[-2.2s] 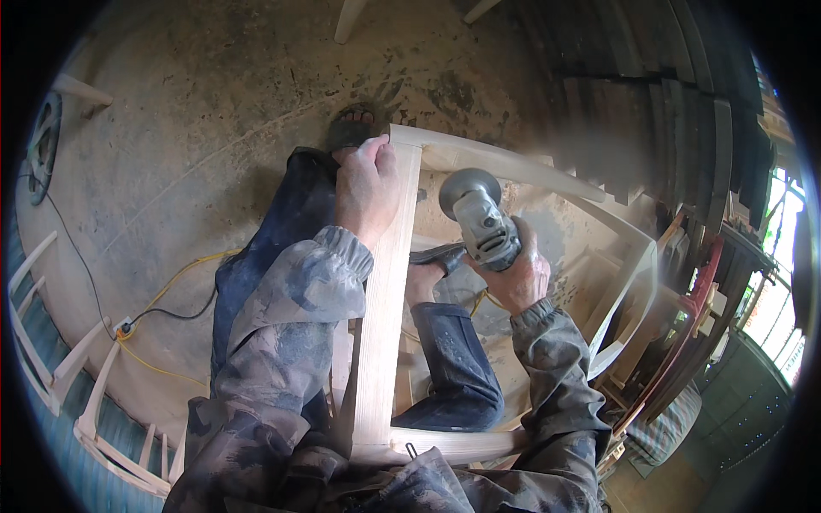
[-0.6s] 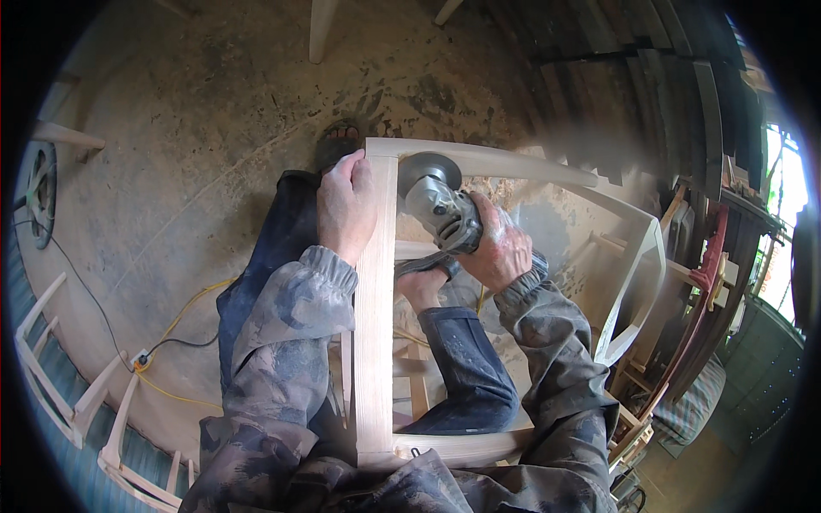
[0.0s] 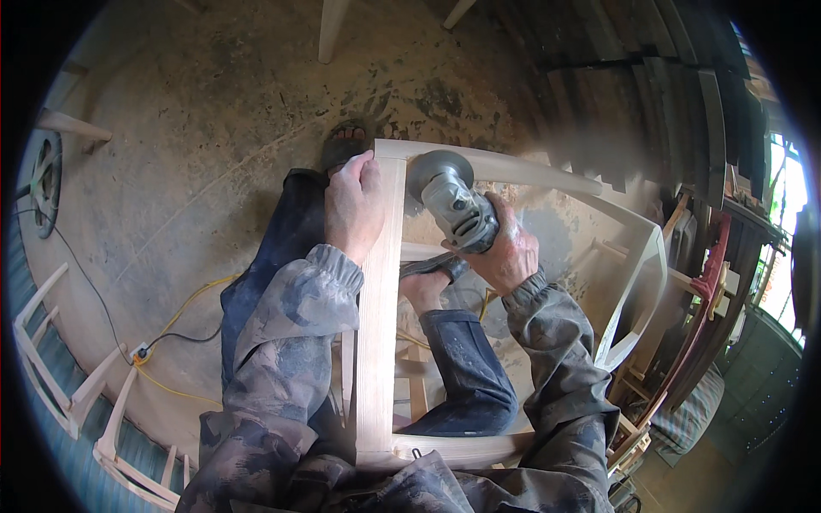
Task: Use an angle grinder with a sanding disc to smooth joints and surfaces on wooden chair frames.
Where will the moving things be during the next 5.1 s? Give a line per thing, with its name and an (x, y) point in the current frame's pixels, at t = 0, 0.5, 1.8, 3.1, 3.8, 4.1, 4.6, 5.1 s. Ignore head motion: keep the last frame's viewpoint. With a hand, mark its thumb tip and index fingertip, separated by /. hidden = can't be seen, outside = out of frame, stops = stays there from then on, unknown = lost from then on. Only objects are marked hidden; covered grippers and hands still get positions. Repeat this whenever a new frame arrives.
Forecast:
angle grinder with sanding disc: (457, 208) (473, 222) (487, 217) (502, 210) (520, 215) (545, 237) (481, 196) (478, 197)
left hand: (372, 161)/(371, 155) (373, 160)/(370, 154) (375, 159)/(373, 152) (377, 160)/(374, 154) (375, 164)/(373, 156) (381, 169)/(379, 158) stops
right hand: (460, 246)/(490, 196) (465, 257)/(504, 210) (473, 253)/(515, 208) (484, 248)/(531, 204) (500, 251)/(550, 213) (517, 270)/(572, 235) (459, 236)/(510, 190) (457, 234)/(508, 190)

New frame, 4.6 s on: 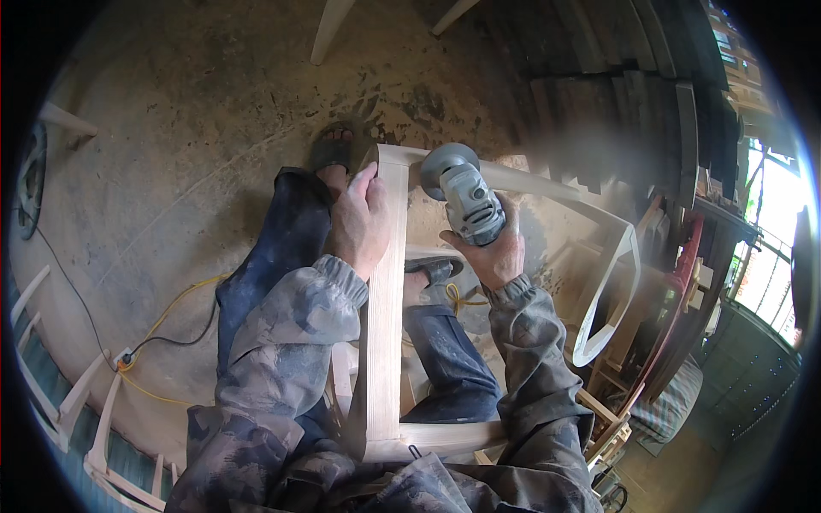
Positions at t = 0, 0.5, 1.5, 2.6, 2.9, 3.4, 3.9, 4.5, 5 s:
angle grinder with sanding disc: (470, 200) (466, 201) (462, 195) (512, 201) (470, 201) (532, 219) (514, 208) (697, 414) (511, 458)
pale wooden chair frame: (386, 282) (385, 281) (385, 286) (396, 278) (395, 278) (375, 286) (386, 282) (402, 364) (373, 312)
left hand: (379, 178)/(374, 166) (378, 180)/(373, 167) (377, 178)/(373, 165) (382, 176)/(380, 164) (383, 176)/(381, 164) (376, 174)/(375, 160) (388, 176)/(382, 161) (460, 380)/(468, 353) (469, 459)/(458, 441)
right hand: (449, 237)/(496, 195) (447, 236)/(494, 194) (440, 233)/(490, 189) (485, 230)/(534, 200) (444, 234)/(493, 200) (508, 235)/(546, 227) (489, 232)/(526, 210) (685, 397)/(690, 418) (551, 462)/(550, 447)

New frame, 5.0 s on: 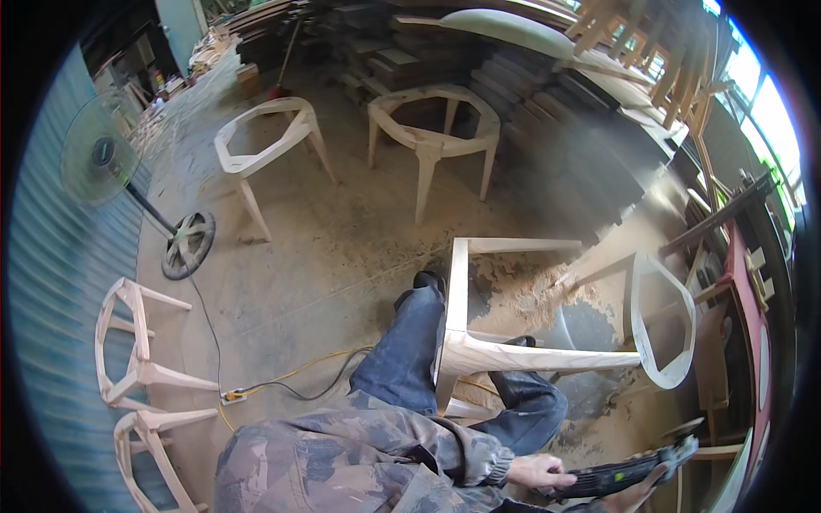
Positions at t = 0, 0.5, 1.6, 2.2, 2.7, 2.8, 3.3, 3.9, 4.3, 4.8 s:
angle grinder with sanding disc: (622, 473) (591, 456) (586, 470) (583, 480) (580, 491) (579, 490) (569, 494) (572, 494) (578, 491) (590, 468)
pale wooden chair frame: (468, 327) (468, 327) (452, 331) (462, 314) (473, 254) (476, 259) (483, 281) (477, 261) (463, 252) (423, 266)
left hand: (572, 478)/(561, 478) (539, 458)/(518, 463) (438, 237)/(430, 260) (477, 242)/(479, 265) (468, 266)/(469, 264) (469, 276)/(470, 269) (465, 307)/(475, 279) (468, 283)/(470, 273) (455, 267)/(460, 264) (421, 258)/(429, 274)
right hand: (669, 458)/(664, 450) (626, 457)/(616, 437) (597, 469)/(597, 452) (603, 485)/(599, 471) (599, 501)/(593, 484) (601, 498)/(595, 480) (594, 502)/(589, 487) (594, 499)/(590, 485) (599, 495)/(593, 481) (609, 470)/(604, 457)

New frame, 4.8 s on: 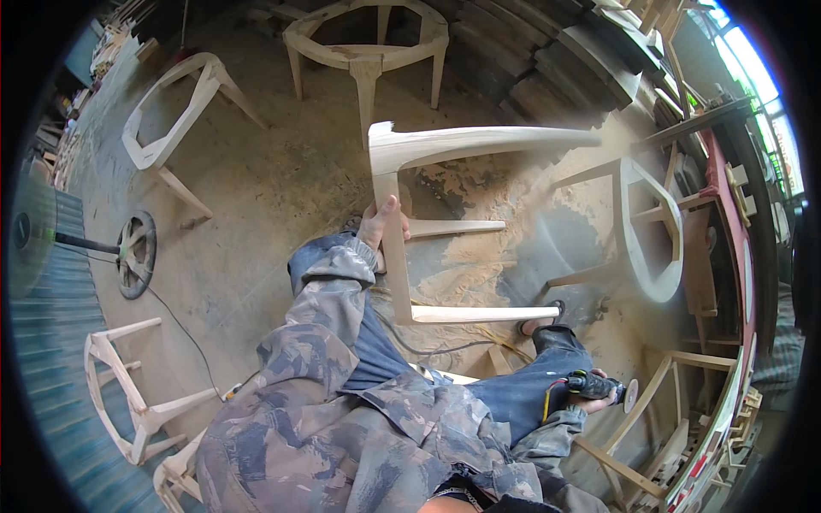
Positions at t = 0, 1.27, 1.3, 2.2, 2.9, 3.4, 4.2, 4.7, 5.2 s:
angle grinder with sanding disc: (597, 387) (588, 335) (587, 334) (494, 247) (496, 219) (438, 247) (482, 238) (436, 249) (554, 227)
pale wooden chair frame: (391, 205) (395, 232) (395, 232) (410, 228) (414, 236) (406, 224) (406, 230) (410, 223) (423, 235)
left hand: (388, 196)/(399, 210) (528, 386)/(548, 333) (525, 387)/(547, 335) (375, 149)/(393, 157) (378, 156)/(406, 168) (381, 158)/(404, 168) (373, 159)/(404, 180) (379, 161)/(409, 179) (384, 169)/(410, 180)
right hand: (615, 389)/(608, 375) (632, 321)/(612, 293) (633, 323)/(613, 294) (488, 281)/(530, 233) (487, 252)/(531, 213) (445, 288)/(480, 230) (475, 275)/(517, 231) (440, 290)/(478, 233) (532, 251)/(571, 227)

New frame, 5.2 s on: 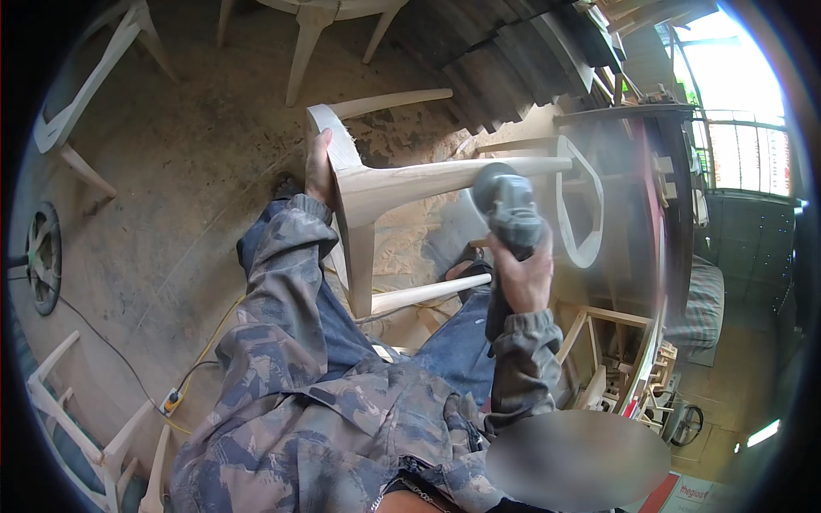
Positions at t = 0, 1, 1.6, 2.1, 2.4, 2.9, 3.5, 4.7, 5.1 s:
angle grinder with sanding disc: (512, 214) (421, 219) (470, 188) (557, 190) (461, 220) (537, 212) (531, 216) (487, 200) (397, 212)
pale wooden chair frame: (362, 205) (363, 217) (373, 230) (375, 229) (366, 223) (354, 216) (341, 208) (327, 194) (317, 189)
left hand: (320, 130)/(346, 142) (324, 144)/(356, 158) (329, 152)/(354, 160) (331, 148)/(355, 155) (321, 143)/(352, 161) (317, 140)/(347, 160) (307, 133)/(335, 146) (291, 117)/(321, 128) (282, 112)/(312, 120)
right hand: (491, 238)/(526, 214) (432, 261)/(468, 217) (474, 210)/(489, 191) (551, 214)/(571, 200) (464, 263)/(499, 221) (519, 234)/(551, 219) (510, 241)/(547, 224) (469, 227)/(511, 205) (392, 255)/(436, 199)

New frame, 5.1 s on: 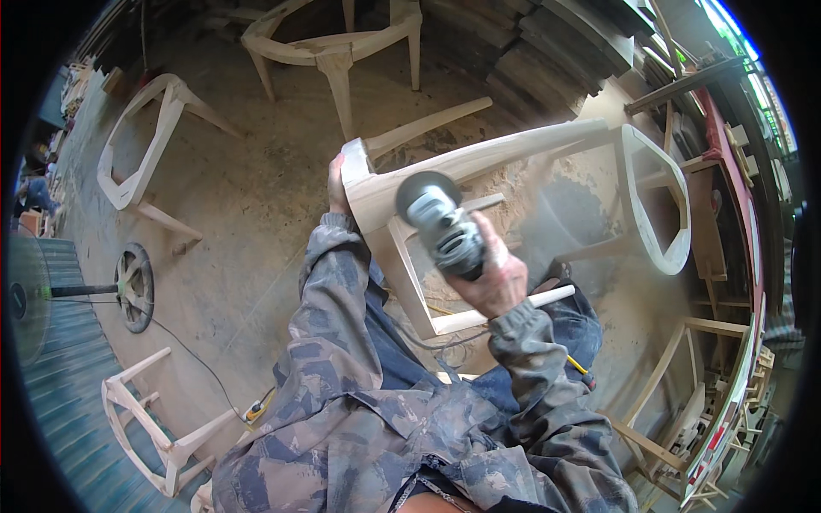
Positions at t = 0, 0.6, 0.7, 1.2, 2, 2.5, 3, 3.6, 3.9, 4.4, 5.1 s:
angle grinder with sanding disc: (444, 228) (486, 209) (467, 216) (620, 288) (589, 341) (589, 339) (592, 343) (596, 347) (598, 349) stops
pale wooden chair frame: (382, 218) (381, 221) (409, 218) (405, 201) (388, 224) (388, 224) (388, 224) (398, 230) (406, 241) (418, 252) (406, 257)
left hand: (334, 153)/(364, 155) (309, 164)/(319, 163) (340, 158)/(359, 157) (349, 154)/(368, 152) (561, 362)/(541, 341) (560, 370)/(548, 338) (553, 371)/(550, 330) (387, 213)/(367, 196) (384, 232)/(375, 214) (384, 238)/(400, 227) (413, 256)/(383, 217)
right hand: (447, 271)/(478, 210) (466, 250)/(503, 193) (458, 255)/(490, 197) (632, 258)/(633, 249) (612, 337)/(602, 321) (609, 332)/(598, 316) (612, 338)/(601, 322) (619, 343)/(608, 330) (624, 344)/(614, 332) stops

